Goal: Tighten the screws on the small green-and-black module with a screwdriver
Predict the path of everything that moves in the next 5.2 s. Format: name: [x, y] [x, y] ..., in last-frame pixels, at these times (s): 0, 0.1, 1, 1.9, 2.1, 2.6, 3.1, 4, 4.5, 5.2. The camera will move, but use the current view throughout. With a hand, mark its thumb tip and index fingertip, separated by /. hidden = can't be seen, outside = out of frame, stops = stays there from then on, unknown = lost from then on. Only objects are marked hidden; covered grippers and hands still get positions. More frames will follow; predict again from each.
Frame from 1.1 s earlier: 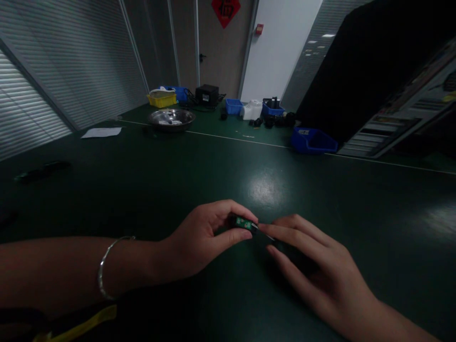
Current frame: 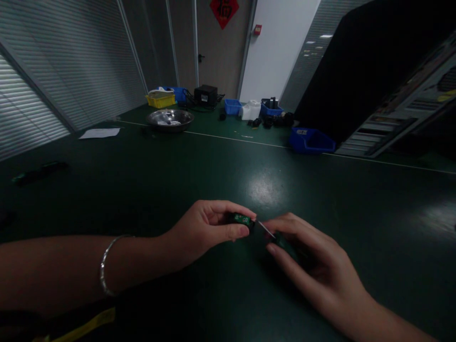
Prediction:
green-handled screwdriver: [279, 241] [285, 242] [281, 251] [280, 253] [282, 250] [284, 249] [292, 242] [286, 309] [291, 302] [292, 271]
black module housing: [243, 221] [244, 216] [243, 226] [242, 226] [250, 230] [250, 230] [248, 265] [248, 266] [247, 260] [242, 254]
small green circuit board: [242, 219] [244, 213] [244, 226] [244, 227] [250, 227] [250, 221] [270, 308] hidden hidden [261, 265]
left hand: [251, 233]/[258, 218] [248, 222]/[256, 210] [256, 247]/[252, 223] [257, 242]/[261, 232] [253, 226]/[263, 227] [249, 224]/[261, 226] [264, 281]/[273, 282] [255, 287]/[249, 260] [255, 287]/[258, 250] [255, 274]/[247, 251]
right hand: [272, 249]/[260, 232] [275, 246]/[264, 232] [276, 258]/[257, 241] [275, 257]/[255, 243] [277, 253]/[255, 239] [280, 254]/[260, 237] [285, 249]/[270, 229] [294, 323]/[273, 317] [294, 313]/[278, 309] [269, 276]/[277, 279]

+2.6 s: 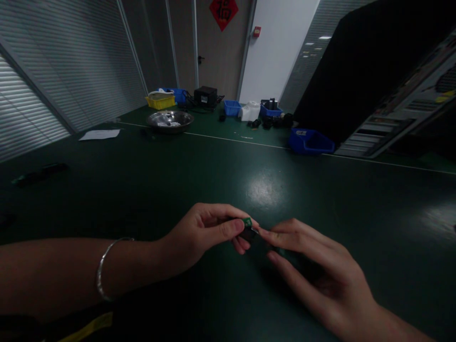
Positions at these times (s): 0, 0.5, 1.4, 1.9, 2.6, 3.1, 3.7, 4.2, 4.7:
green-handled screwdriver: [281, 251] [288, 244] [283, 311] [288, 304] [288, 273] [283, 270] [277, 264] [272, 262] [281, 276]
black module housing: [247, 232] [245, 267] [245, 268] [244, 261] [240, 255] [243, 253] [243, 257] stops
small green circuit board: [247, 223] [266, 310] hidden hidden [258, 266] [255, 260] [253, 263] [251, 261] [249, 259]
left hand: [246, 225]/[258, 228] [260, 283]/[270, 284] [252, 289]/[247, 261] [252, 289]/[256, 251] [253, 276]/[244, 253] [247, 279]/[266, 239] [254, 289]/[268, 240] [254, 287]/[268, 236] [252, 290]/[265, 230]
right hand: [277, 255]/[256, 239] [281, 250]/[266, 231] [291, 325]/[270, 319] [291, 315]/[274, 311] [266, 278]/[273, 281] [265, 271]/[269, 274] [262, 272]/[261, 269] [261, 270]/[255, 267] [273, 277]/[263, 282]

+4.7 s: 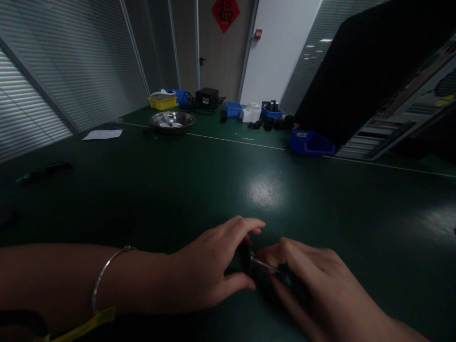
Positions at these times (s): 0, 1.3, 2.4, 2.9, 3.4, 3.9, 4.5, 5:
green-handled screwdriver: [283, 275] [297, 244] [290, 251] [288, 248] [280, 248] [280, 248] [280, 250] [282, 253]
black module housing: [244, 256] [256, 248] [255, 252] [251, 242] [243, 225] [244, 227] [245, 228] [245, 218]
small green circuit board: [252, 258] [260, 255] hidden [253, 242] [245, 225] [245, 227] [247, 228] [245, 216]
left hand: [255, 288]/[267, 230] [257, 273]/[272, 238] [254, 269]/[259, 255] [261, 258]/[263, 241] [252, 238]/[258, 228] [253, 240]/[260, 230] [255, 244]/[264, 231] [251, 229]/[260, 211]
right hand: [275, 275]/[265, 280] [274, 249]/[281, 248] [265, 260]/[277, 257] [264, 250]/[271, 246] [277, 252]/[256, 236] [276, 251]/[253, 238] [273, 254]/[254, 239] [274, 256]/[252, 233]

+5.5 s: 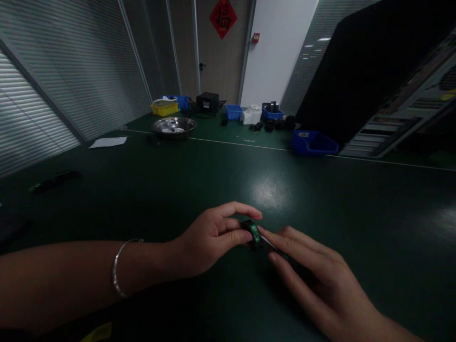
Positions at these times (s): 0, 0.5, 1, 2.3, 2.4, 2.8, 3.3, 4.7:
green-handled screwdriver: [286, 258] [285, 247] [285, 247] [294, 240] [292, 244] [285, 263] [300, 253] [296, 279]
black module housing: [250, 231] [250, 227] [251, 229] [251, 264] [249, 264] [253, 269] [259, 250] [259, 254]
small green circuit board: [254, 233] [253, 227] [253, 229] [260, 264] [260, 263] [266, 266] [271, 250] [266, 261]
left hand: [254, 237]/[263, 218] [254, 237]/[255, 219] [253, 236]/[263, 226] [265, 279]/[271, 262] [272, 295]/[260, 259] [275, 307]/[252, 260] [260, 277]/[266, 242] [272, 275]/[271, 251]
right hand: [276, 259]/[252, 236] [279, 256]/[260, 238] [281, 251]/[261, 239] [283, 245]/[271, 237] [281, 253]/[272, 247] [279, 276]/[268, 269] [282, 264]/[288, 256] [275, 277]/[281, 280]

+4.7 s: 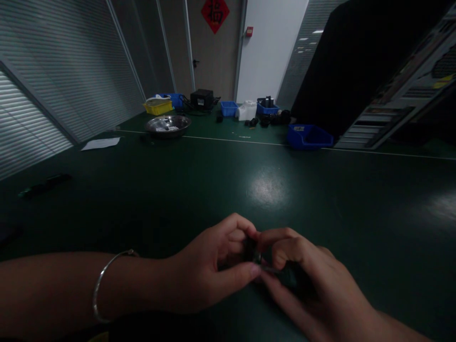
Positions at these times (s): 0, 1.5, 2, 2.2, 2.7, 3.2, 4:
green-handled screwdriver: [287, 275] [273, 243] [274, 242] [276, 243] [275, 245] [278, 244] [280, 246]
black module housing: [250, 251] [241, 231] [238, 228] [238, 231] [239, 230] [241, 223] [243, 222]
small green circuit board: [257, 257] [243, 235] [240, 228] [242, 231] [242, 231] [239, 221] [241, 220]
left hand: [262, 272]/[262, 247] [250, 239]/[256, 229] [250, 241]/[258, 226] [250, 245]/[258, 225] [251, 245]/[261, 229] [247, 232]/[254, 221] [247, 230]/[257, 216]
right hand: [267, 273]/[271, 276] [280, 257]/[254, 246] [280, 251]/[257, 244] [279, 251]/[257, 245] [276, 252]/[257, 247] [277, 254]/[259, 239] [277, 256]/[256, 240]

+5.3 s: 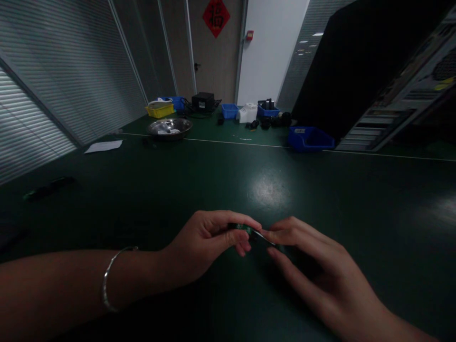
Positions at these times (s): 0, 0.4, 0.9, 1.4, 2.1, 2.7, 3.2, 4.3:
green-handled screwdriver: [280, 248] [287, 240] [285, 242] [279, 254] [301, 261] [290, 267] [293, 274] [280, 246]
black module housing: [243, 228] [247, 257] [248, 279] [245, 272] [253, 255] [252, 257] [251, 250] [242, 231]
small green circuit board: [242, 227] [248, 246] [256, 273] [260, 262] [263, 257] [260, 259] [257, 256] [243, 230]
left hand: [251, 235]/[261, 229] [249, 248]/[263, 256] [256, 286]/[270, 273] [269, 323]/[252, 265] [259, 288]/[257, 244] [266, 293]/[258, 247] [255, 265]/[261, 249] [244, 239]/[263, 223]
right hand: [275, 253]/[258, 246] [280, 246]/[268, 236] [279, 248]/[265, 237] [273, 274]/[266, 260] [277, 271]/[280, 264] [274, 274]/[272, 270] [273, 275]/[272, 276] [280, 256]/[253, 233]

